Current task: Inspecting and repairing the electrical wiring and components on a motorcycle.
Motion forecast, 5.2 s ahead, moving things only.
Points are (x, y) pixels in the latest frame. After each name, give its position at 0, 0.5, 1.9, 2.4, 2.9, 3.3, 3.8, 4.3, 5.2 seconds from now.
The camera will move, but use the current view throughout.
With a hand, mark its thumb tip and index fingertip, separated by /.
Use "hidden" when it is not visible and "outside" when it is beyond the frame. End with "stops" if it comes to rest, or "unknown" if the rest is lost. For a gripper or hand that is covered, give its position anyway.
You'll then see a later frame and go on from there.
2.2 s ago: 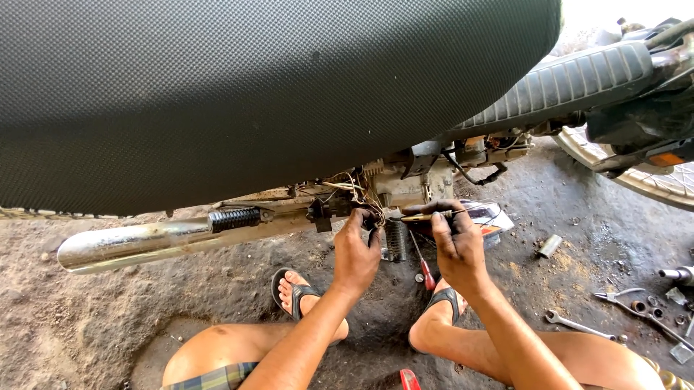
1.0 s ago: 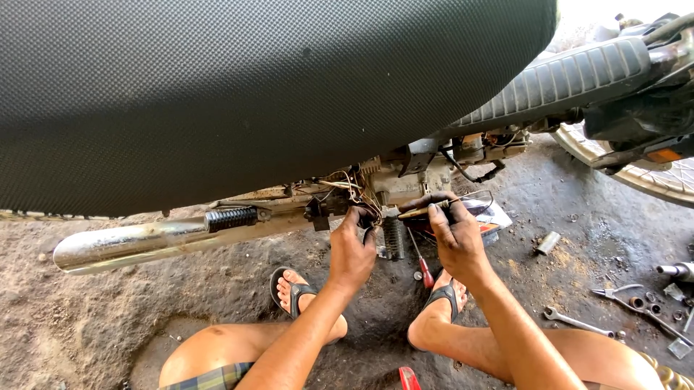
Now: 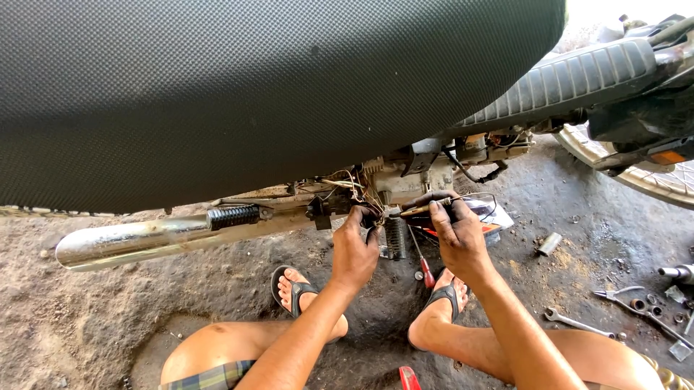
wiring harness with plastic connector: (374, 211) (374, 212) (375, 211) (376, 212) (375, 213) (373, 212) (371, 212) (370, 208) (356, 207)
left hand: (380, 226)/(377, 216) (381, 226)/(377, 218) (382, 225)/(378, 216) (381, 225)/(375, 215) (380, 225)/(377, 215) (376, 225)/(374, 217) (377, 224)/(376, 219) (378, 224)/(373, 215) (362, 210)/(361, 215)

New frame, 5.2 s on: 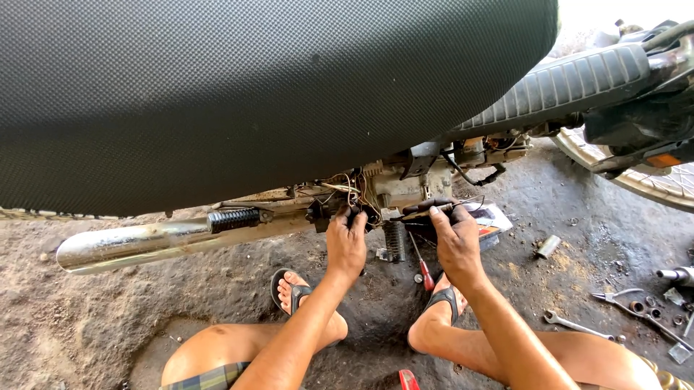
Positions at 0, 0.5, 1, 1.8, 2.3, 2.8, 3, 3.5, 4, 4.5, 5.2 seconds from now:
wiring harness with plastic connector: (357, 210) (356, 211) (358, 213) (360, 213) (364, 212) (381, 223) (386, 222) (388, 219) (382, 218) (370, 217) (378, 217)
silver finned regulator rectifier: hidden hidden hidden hidden hidden (371, 228) (375, 227) (376, 226) (390, 231) (381, 240) (371, 231)
left hand: (362, 213)/(362, 218) (363, 218)/(356, 212) (366, 222)/(361, 222) (366, 227)/(367, 219) (369, 216)/(364, 221) (386, 235)/(379, 222) (392, 235)/(383, 219) (399, 232)/(383, 218) (388, 224)/(391, 224) (374, 215)/(380, 219) (385, 224)/(388, 223)
right hand: (434, 210)/(426, 208) (431, 208)/(423, 211) (431, 208)/(423, 209) (430, 210)/(425, 214) (433, 207)/(423, 204) (429, 205)/(423, 202) (431, 208)/(428, 201) (431, 211)/(425, 202) (381, 242)/(387, 219) (377, 248)/(381, 225) (392, 242)/(394, 234)

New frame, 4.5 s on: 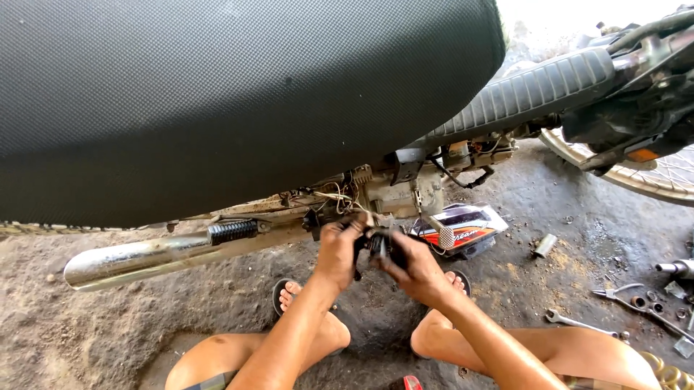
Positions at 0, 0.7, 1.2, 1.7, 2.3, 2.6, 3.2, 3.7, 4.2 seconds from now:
left hand: (370, 220)/(377, 225) (382, 229)/(385, 229) (381, 233)/(379, 225) (382, 234)/(380, 230) stops
right hand: (375, 253)/(378, 230) (389, 246)/(391, 238) (442, 214)/(433, 211) (433, 218)/(427, 214) (430, 211)/(420, 208) stops

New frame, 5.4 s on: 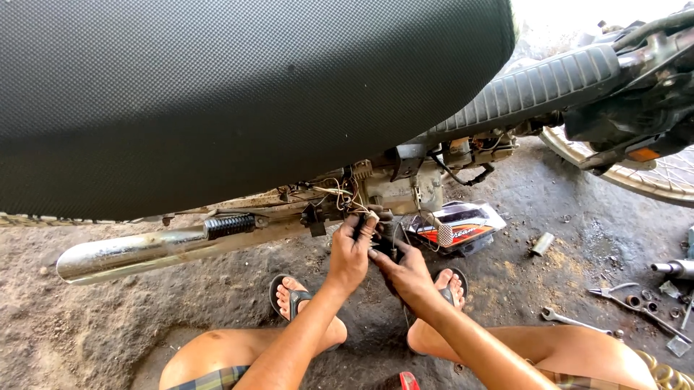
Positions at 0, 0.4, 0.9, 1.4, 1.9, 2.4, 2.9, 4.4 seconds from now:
brass circuit test probe with wire lead: (402, 300) (402, 301) (401, 288) (400, 288) (408, 286) hidden hidden (395, 305)
wiring harness with plastic connector: (371, 217) (373, 219) (376, 220) (378, 221) (379, 221) (376, 217) (380, 218) (376, 233)
silver finned regulator rectifier: (378, 236) (381, 238) (391, 232) (395, 230) (396, 227) (369, 290) (369, 315) (369, 315)
dark grey finned regulator rectifier: (378, 259) (378, 259) (378, 259) (378, 259) (378, 259) (378, 259) (383, 271) (396, 260)
left hand: (376, 218)/(383, 214) (372, 217)/(386, 218) (374, 222)/(383, 215) (376, 224)/(380, 219) (379, 223)/(381, 220) (379, 218)/(381, 225) (383, 220)/(382, 222) (370, 223)/(388, 229)
right hand: (374, 253)/(373, 245) (372, 251)/(378, 240) (399, 234)/(394, 233) (407, 231)/(405, 229) (405, 226)/(405, 225) (367, 289)/(381, 279) (377, 277)/(385, 277) (408, 253)/(390, 259)

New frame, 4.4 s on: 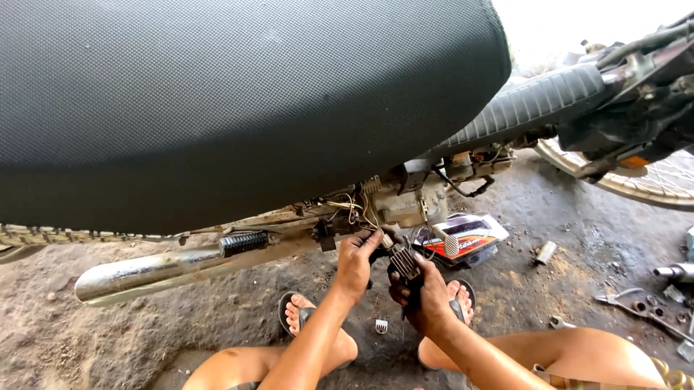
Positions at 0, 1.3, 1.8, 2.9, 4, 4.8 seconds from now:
brass circuit test probe with wire lead: (406, 309) (405, 301) (401, 297) (435, 237) (433, 226) (433, 224)
dark grey finned regulator rectifier: (404, 263) (390, 258) (389, 254) hidden hidden hidden
left hand: (379, 230)/(396, 236) (374, 227)/(389, 231) (376, 228)/(387, 232) (393, 251)/(382, 235) (390, 247)/(385, 236) (387, 245)/(377, 228)
right hand: (416, 258)/(399, 265) (396, 261)/(389, 261) (396, 253)/(387, 250) (443, 223)/(435, 224) (453, 218)/(441, 217) (452, 216)/(436, 209)

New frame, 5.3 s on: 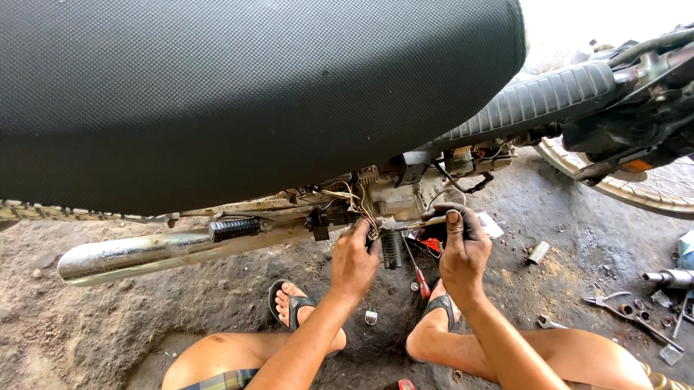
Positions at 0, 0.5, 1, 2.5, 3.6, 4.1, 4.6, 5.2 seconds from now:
brass circuit test probe with wire lead: (430, 221) (429, 220) (426, 222) (420, 226) (417, 230) stops
right hand: (454, 213)/(438, 209) (448, 214)/(432, 208) (442, 217)/(430, 202) (434, 223)/(424, 207) (428, 225)/(421, 224) (432, 226)/(421, 227) stops

